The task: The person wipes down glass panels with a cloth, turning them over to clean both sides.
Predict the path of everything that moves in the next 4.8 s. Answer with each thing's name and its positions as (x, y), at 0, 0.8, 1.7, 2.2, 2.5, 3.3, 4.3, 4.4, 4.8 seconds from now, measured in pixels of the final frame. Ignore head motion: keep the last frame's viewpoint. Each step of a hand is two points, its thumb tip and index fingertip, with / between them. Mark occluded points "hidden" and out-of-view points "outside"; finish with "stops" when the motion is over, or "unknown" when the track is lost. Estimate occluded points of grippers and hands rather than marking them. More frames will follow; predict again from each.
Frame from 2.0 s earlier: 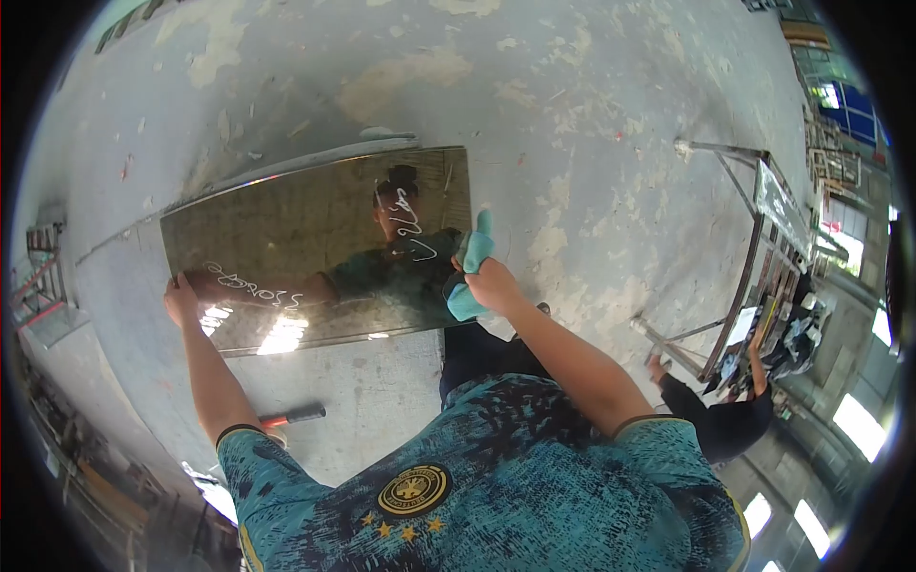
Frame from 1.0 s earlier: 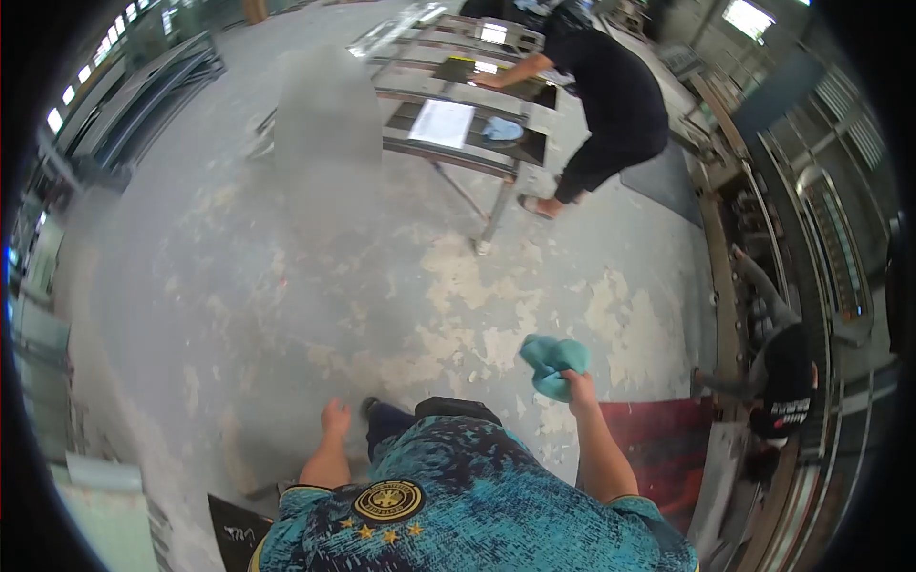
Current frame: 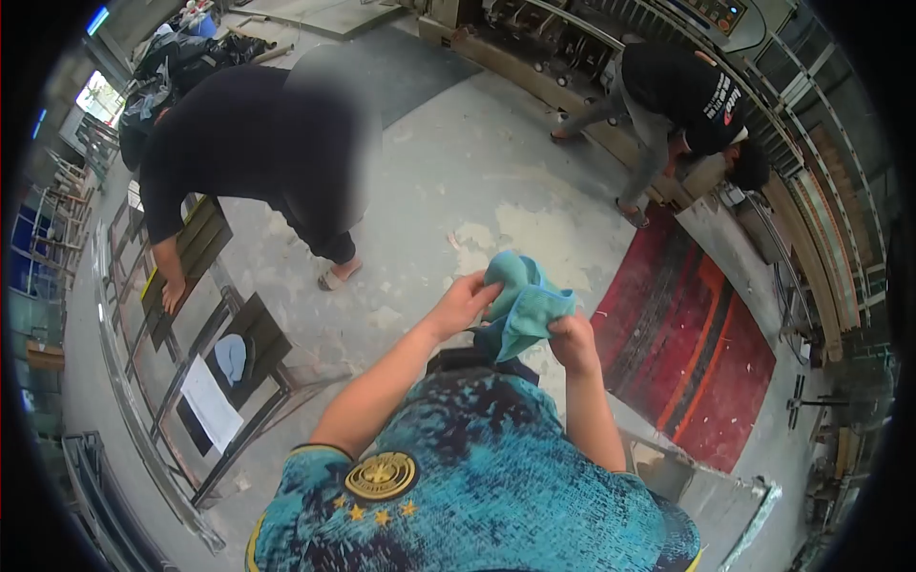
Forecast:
teal cloth: (524, 303) (454, 16) outside (283, 26) (241, 48) (158, 117) (146, 207) stops
left hand: (493, 282)/(501, 273) outside outside (253, 33)/(255, 35) (210, 58)/(212, 61) (164, 99)/(159, 111) (161, 193)/(163, 199) stops
right hand: (557, 316)/(538, 290) (485, 13)/(476, 17) outside (298, 2)/(301, 9) (258, 23)/(261, 23) (166, 111)/(159, 113) (152, 206)/(145, 217) (155, 201)/(150, 213) (156, 199)/(156, 205)

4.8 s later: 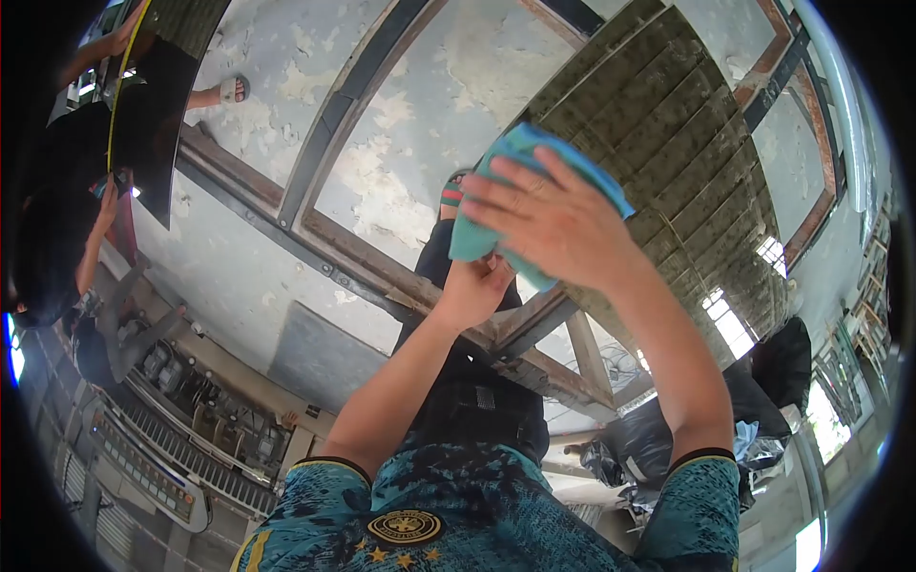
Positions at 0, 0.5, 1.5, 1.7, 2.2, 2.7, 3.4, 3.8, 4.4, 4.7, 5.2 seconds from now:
teal cloth: (532, 200) (574, 169) (693, 86) (762, 241) (741, 204) (736, 289) (738, 360) (693, 370) (688, 328) (670, 283) (589, 231)
left hand: (519, 249)/(519, 229) (523, 251)/(523, 237) (638, 193)/(663, 179) (654, 179)/(677, 150) (664, 184)/(684, 155) (662, 189)/(686, 157) (671, 196)/(689, 163) unknown
right hand: (510, 222)/(476, 190) (542, 188)/(529, 130) (670, 85)/(700, 51) (758, 228)/(780, 220) (725, 202)/(761, 184) (732, 285)/(760, 276) (726, 352)/(748, 351) (678, 353)/(705, 362) (668, 308)/(702, 315) (638, 286)/(675, 261) (532, 262)/(572, 217)

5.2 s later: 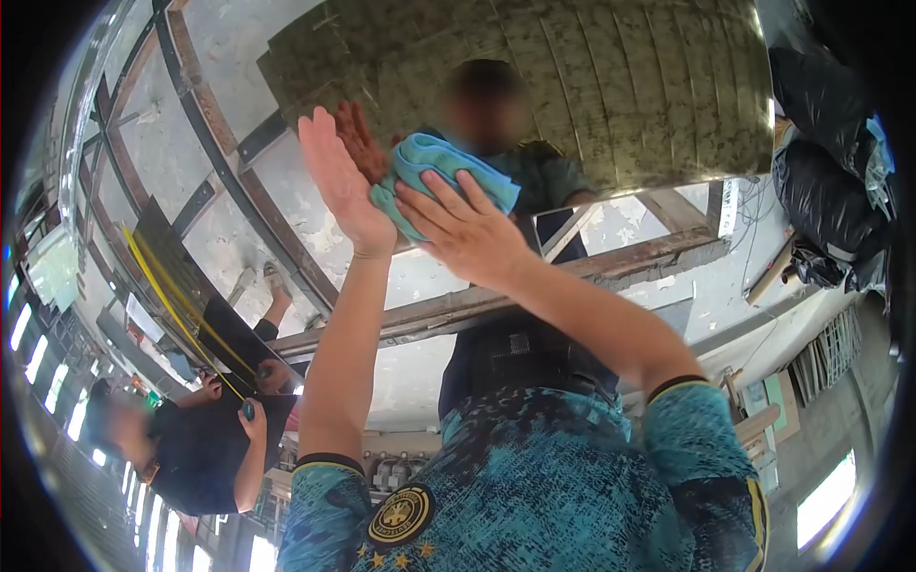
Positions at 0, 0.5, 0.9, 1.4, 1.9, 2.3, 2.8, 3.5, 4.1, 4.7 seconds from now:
teal cloth: (441, 183) (431, 211) (743, 145) (767, 129) (766, 126) (762, 82) (779, 84) (795, 112) (817, 156) (800, 235)
bronze mirror glass panel with grey back: (515, 100) (515, 100) (515, 100) (515, 100) (534, 80) (543, 78) (550, 68) (592, 83) (573, 129) (595, 272)
left hand: (343, 176)/(306, 121) (348, 176)/(318, 108) (360, 168)/(333, 108) (376, 149)/(349, 109) (343, 153)/(297, 153) (332, 162)/(304, 163) (341, 147)/(307, 148) outside outside/(396, 12) (585, 493)/(498, 516)
right hand: (436, 244)/(403, 206) (451, 249)/(399, 237) (724, 154)/(748, 126) (777, 119)/(771, 129) (765, 115)/(770, 119) (762, 57)/(760, 69) (781, 53)/(769, 65) (807, 79)/(789, 98) (836, 126)/(807, 118) (837, 237)/(817, 217)

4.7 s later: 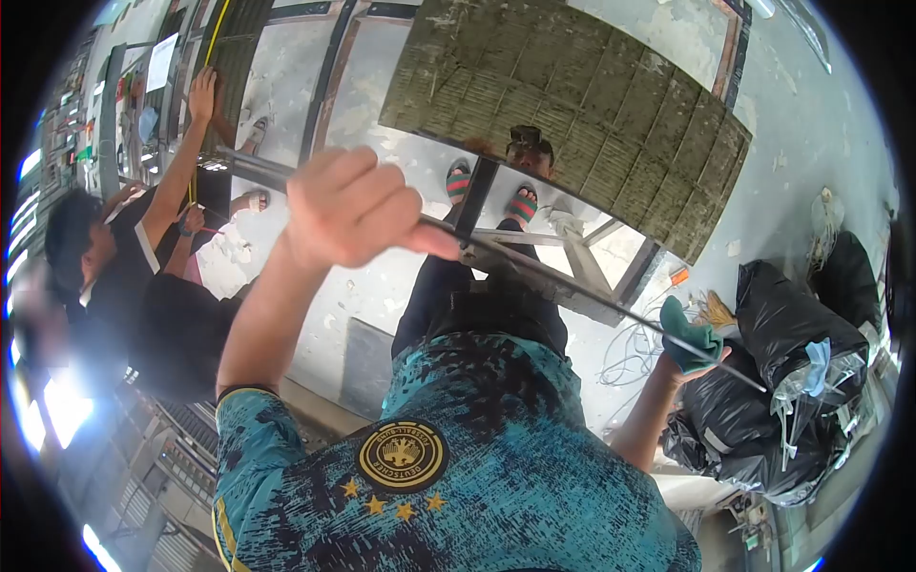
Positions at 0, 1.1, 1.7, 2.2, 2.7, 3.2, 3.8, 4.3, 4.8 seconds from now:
teal cloth: (687, 337) (351, 205) (297, 269) (583, 296) (611, 300) (398, 343) (384, 358) (626, 456) (646, 294)
bronze mirror glass panel with grey back: (508, 257) (432, 307) (418, 326) (425, 327) (466, 332) (478, 335) (467, 329) (469, 325) (457, 295)
left hand: (455, 243)/(388, 211) (390, 421)/(374, 400) (396, 423)/(379, 403) (406, 429)/(388, 408) (405, 431)/(390, 408) (403, 429)/(385, 409) (400, 431)/(370, 423) (404, 436)/(378, 415) (389, 425)/(361, 414)
right hand: (721, 353)/(710, 332) (345, 214)/(355, 192) (301, 304)/(288, 270) (547, 300)/(562, 274) (588, 310)/(605, 290) (387, 380)/(389, 351) (359, 390)/(362, 378) (602, 436)/(620, 431) (640, 304)/(652, 290)

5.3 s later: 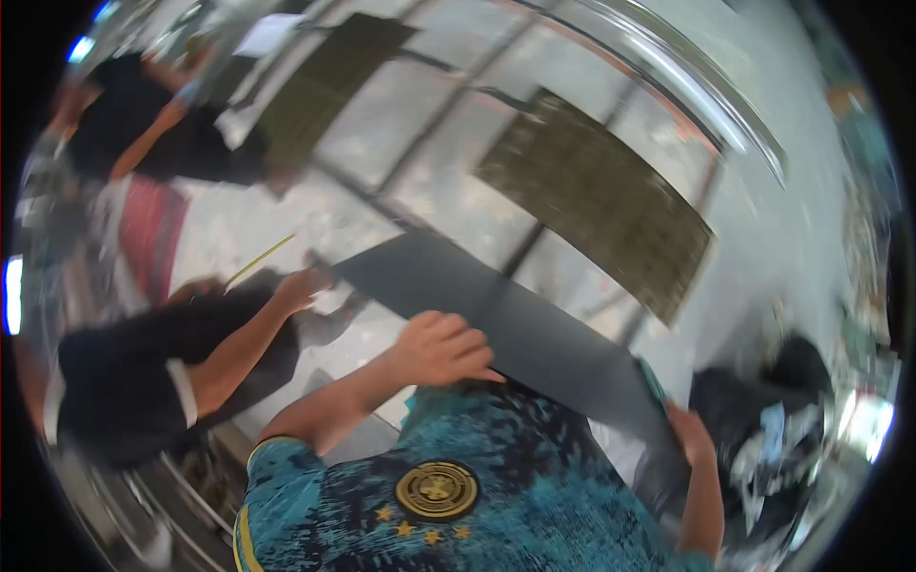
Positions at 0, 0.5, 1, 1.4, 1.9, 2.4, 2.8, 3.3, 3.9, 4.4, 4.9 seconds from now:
teal cloth: (651, 380) (724, 415) (697, 374) (688, 388) (543, 333) (672, 388) (583, 326) (425, 243) (709, 387) (672, 389) (688, 388)
bronze mirror glass panel with grey back: (501, 317) (610, 366) (616, 321) (638, 341) (631, 335) (530, 284) (514, 266) (500, 291) (588, 298) (581, 313) (585, 282)
left hand: (493, 373)/(475, 354) (528, 347)/(516, 325) (567, 260)/(555, 251) (564, 274)/(552, 265) (561, 266)/(572, 232) (379, 205)/(388, 180) (376, 182)/(407, 195) (380, 185)/(414, 202) (391, 176)/(399, 177) (377, 179)/(402, 176) (330, 193)/(364, 176)
right hand: (670, 410)/(669, 400) (733, 439)/(735, 431) (683, 384)/(705, 366) (709, 377)/(712, 376) (539, 280)/(549, 276) (676, 379)/(691, 370) (577, 309)/(591, 294) (434, 231)/(444, 213) (733, 404)/(739, 399) (670, 388)/(678, 374) (715, 367)/(718, 362)

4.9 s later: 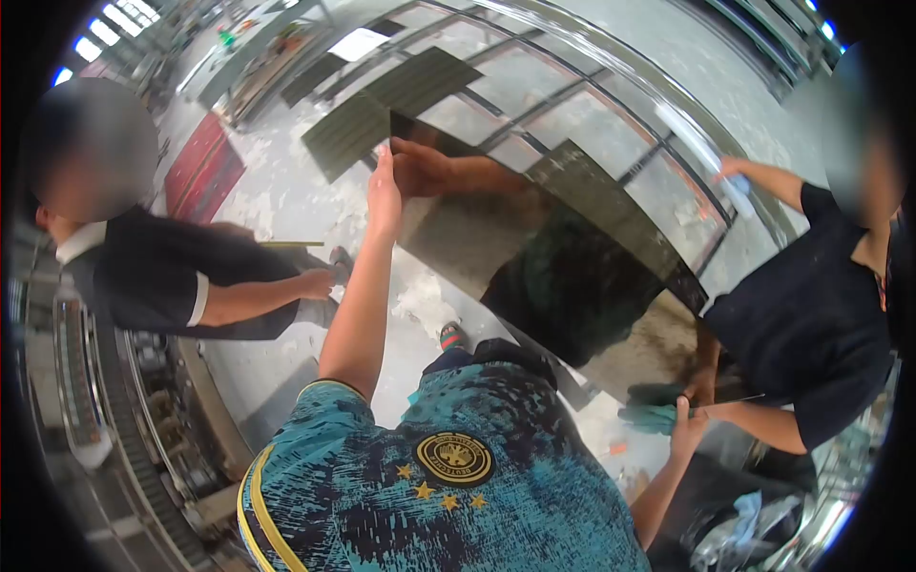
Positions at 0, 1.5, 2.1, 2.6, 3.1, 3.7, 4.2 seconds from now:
teal cloth: (651, 416) (564, 344) (586, 305) (589, 173) (538, 128) stops
bronze mirror glass panel with grey back: (551, 265) (325, 347) (371, 313) (386, 217) (413, 174) (438, 161) (441, 163)
left hand: (378, 150)/(404, 153) (165, 384)/(178, 370) (206, 348)/(217, 330) (260, 290)/(275, 285) (320, 244)/(332, 248) (335, 223)/(342, 227) (345, 220)/(351, 225)
right hand: (680, 396)/(686, 395) (602, 319)/(594, 312) (613, 263)/(610, 255) (551, 114)/(574, 123) (492, 99)/(534, 104) (496, 98)/(526, 101) (500, 102)/(530, 106)

